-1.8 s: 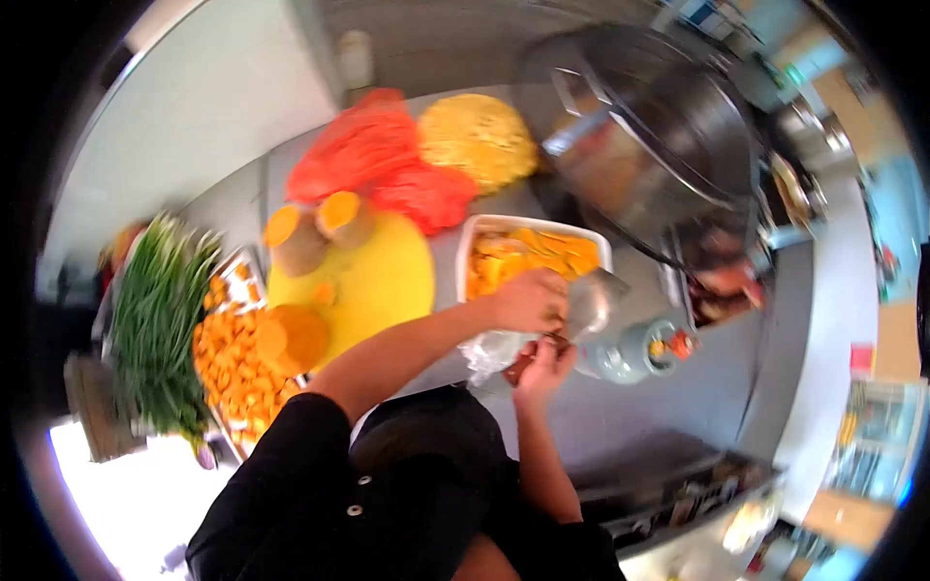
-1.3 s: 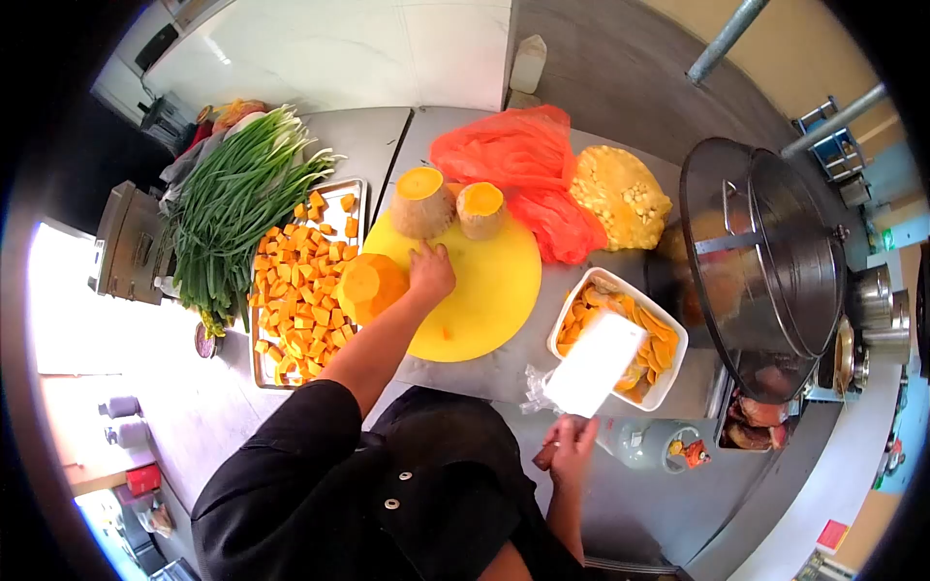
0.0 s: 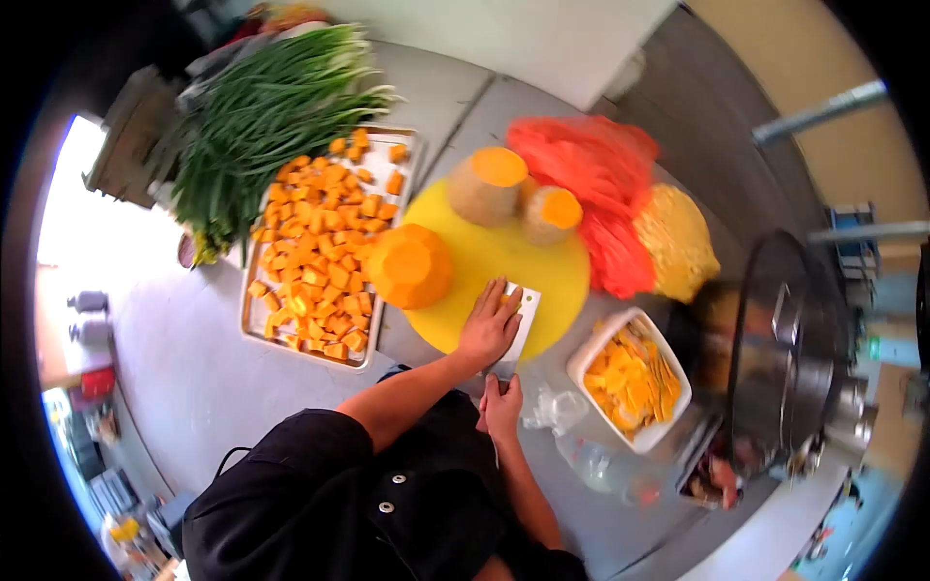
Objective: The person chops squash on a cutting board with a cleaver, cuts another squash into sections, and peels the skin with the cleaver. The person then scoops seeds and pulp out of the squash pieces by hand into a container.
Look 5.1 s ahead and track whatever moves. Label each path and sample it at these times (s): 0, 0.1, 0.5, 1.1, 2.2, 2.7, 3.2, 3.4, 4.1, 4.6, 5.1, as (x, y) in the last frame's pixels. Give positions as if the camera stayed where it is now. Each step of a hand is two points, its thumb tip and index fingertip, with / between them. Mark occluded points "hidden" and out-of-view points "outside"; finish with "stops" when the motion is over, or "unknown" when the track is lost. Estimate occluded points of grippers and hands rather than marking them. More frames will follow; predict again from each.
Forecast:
cleaver with wooden handle: (517, 331) (561, 348) (636, 441) (532, 333) (485, 301) (479, 282) (476, 284) (475, 278) (538, 332) (536, 297) (543, 306)
peeled squash section, first half: (410, 266) (410, 266) (410, 266) (413, 265) (447, 295) (447, 295) (447, 291) (454, 284) (413, 282) (399, 276) (474, 287)
small squash peel scrap: (504, 301) (559, 319) hidden hidden hidden hidden hidden hidden hidden hidden hidden
left hand: (519, 318)/(520, 290) (564, 339)/(573, 313) (620, 380)/(621, 373) (415, 288)/(395, 230) (494, 217)/(496, 213) (472, 245)/(456, 224) (458, 296)/(433, 265) (480, 306)/(438, 261) (389, 271)/(394, 262) (376, 264)/(380, 260) (476, 242)/(484, 231)
right hand: (493, 374)/(496, 384) (525, 391)/(527, 401) (604, 459)/(605, 462) (528, 378)/(539, 383) (498, 350)/(512, 346) (482, 332)/(493, 328) (477, 333)/(493, 328) (476, 335)/(491, 332) (523, 394)/(537, 392) (517, 344)/(531, 332) (586, 351)/(574, 334)

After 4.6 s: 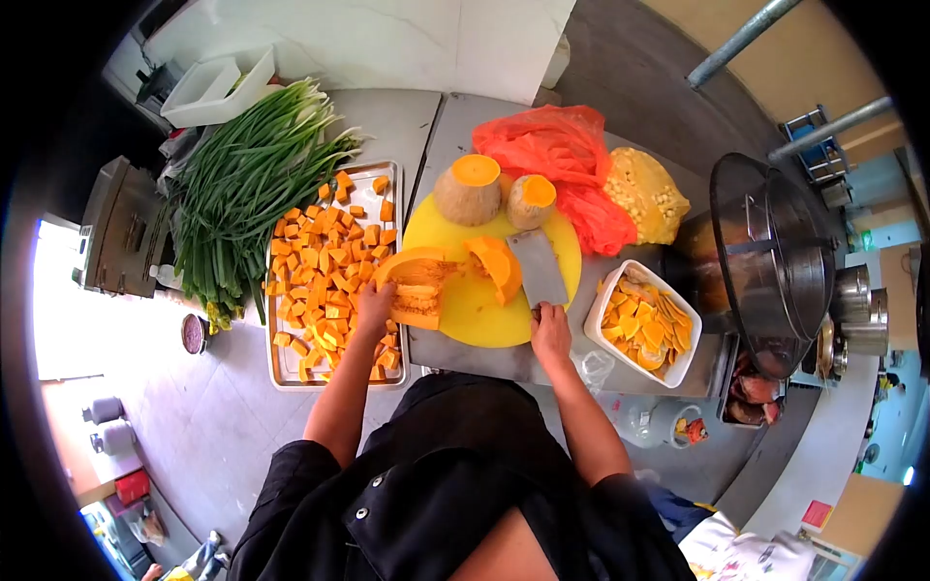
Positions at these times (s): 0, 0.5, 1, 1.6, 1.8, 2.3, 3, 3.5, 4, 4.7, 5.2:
peeled squash section, first half: (416, 286) (492, 262) (682, 319) (682, 325) (682, 328) (676, 326) (682, 319) (678, 319) (681, 321) stops
left hand: (392, 282)/(394, 279) (482, 227)/(485, 220) (683, 310)/(688, 290) (684, 333)/(701, 318) (678, 333)/(689, 321) (667, 336)/(671, 329) (698, 321)/(685, 326) (699, 320)/(690, 330) (673, 327)/(666, 322) (682, 344)/(677, 337) (663, 342)/(668, 337)
right hand: (535, 318)/(544, 304) (596, 291)/(582, 284) (670, 329)/(674, 309) (679, 344)/(689, 325) (681, 347)/(691, 327) (674, 342)/(682, 325) (676, 334)/(696, 326) (670, 335)/(695, 328) (678, 343)/(698, 330) (677, 343)/(690, 329) (685, 348)/(703, 327)

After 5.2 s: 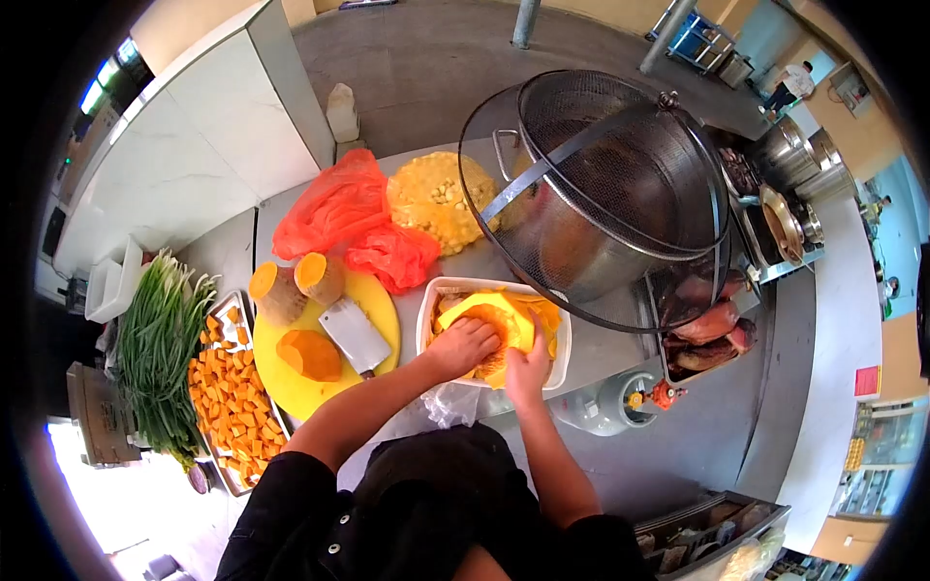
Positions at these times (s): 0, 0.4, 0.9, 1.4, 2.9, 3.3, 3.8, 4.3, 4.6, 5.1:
peeled squash section, first half: (491, 325) (511, 319) (498, 320) (507, 316) (531, 321) (536, 322) (564, 329) (498, 347) (401, 347) (301, 335)
peeled squash section, second half: (308, 354) (308, 354) (308, 354) (308, 354) (308, 354) (308, 354) (308, 354) (308, 354) (318, 355) (247, 383)
left hand: (485, 355)/(493, 346) (480, 352)/(481, 338) (493, 369)/(502, 355) (507, 362)/(502, 350) (520, 323)/(498, 319) (506, 324)/(502, 332) (491, 345)/(489, 340) (316, 369)/(324, 350) (292, 349)/(300, 334) (218, 387)/(219, 373)
right hand: (514, 350)/(532, 313) (524, 340)/(541, 314) (521, 340)/(539, 305) (523, 341)/(546, 309) (539, 345)/(563, 314) (542, 346)/(568, 314) (567, 356)/(578, 331) (508, 375)/(505, 343) (398, 369)/(406, 332) (302, 350)/(287, 322)

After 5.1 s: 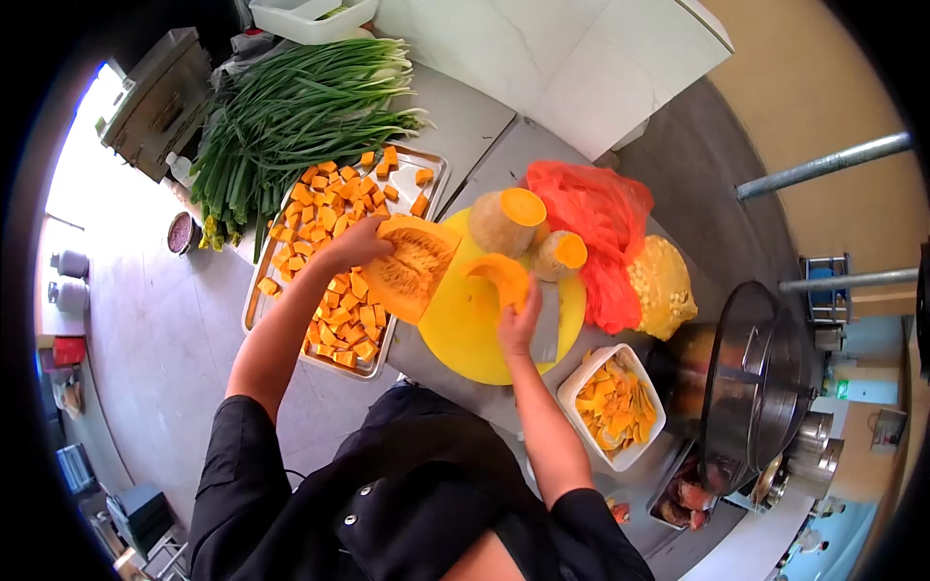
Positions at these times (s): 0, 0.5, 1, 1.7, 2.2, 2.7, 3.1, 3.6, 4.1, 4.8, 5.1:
peeled squash section, first half: (500, 279) (480, 270) stops
peeled squash section, second half: (410, 266) (531, 358) (635, 405) (634, 407) (626, 398) (633, 410) (630, 405) (638, 391) (645, 403) (642, 411) (640, 418)
left hand: (395, 250)/(402, 234) (541, 341)/(557, 327) (662, 432)/(677, 410) (653, 439)/(656, 429) (673, 425)/(652, 421) (663, 419)/(656, 416) (660, 442)/(644, 438) (632, 444)/(648, 437) (615, 429)/(631, 437) (630, 424)/(648, 416) (642, 428)/(660, 427)
right hand: (513, 306)/(533, 277) (593, 362)/(570, 342) (645, 435)/(658, 420) (641, 444)/(657, 421) (632, 428)/(656, 422) (639, 438)/(655, 422) (638, 438)/(654, 421) (653, 427)/(650, 415) (650, 440)/(659, 431) stops

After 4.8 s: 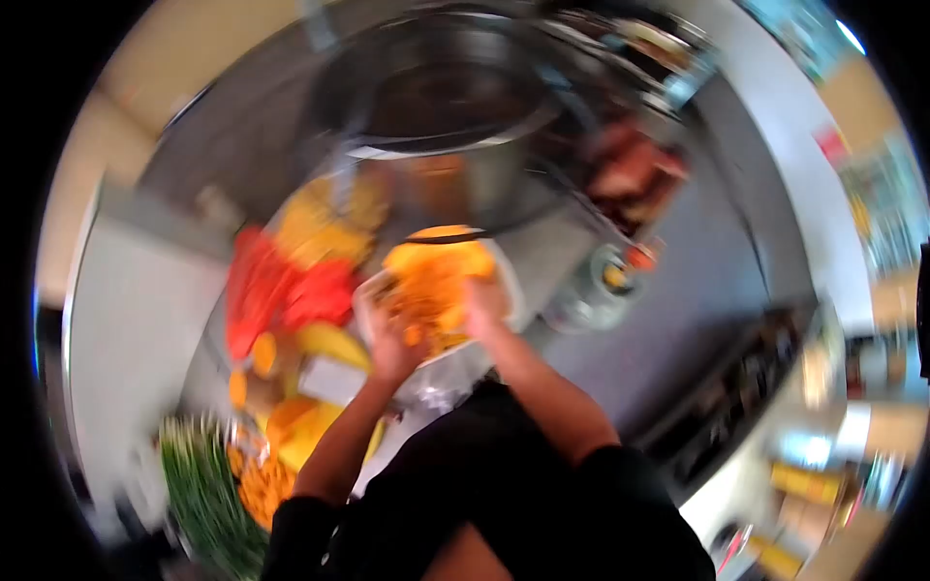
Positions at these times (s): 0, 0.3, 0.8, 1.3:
peeled squash section, second half: (442, 270) (433, 284) (419, 289) (403, 295)
left hand: (416, 326)/(406, 304) (428, 305)/(433, 278) (366, 315)/(353, 290) (405, 294)/(400, 276)
right hand: (460, 271)/(459, 265) (452, 280)/(453, 262) (321, 378)/(316, 367) (403, 293)/(395, 281)

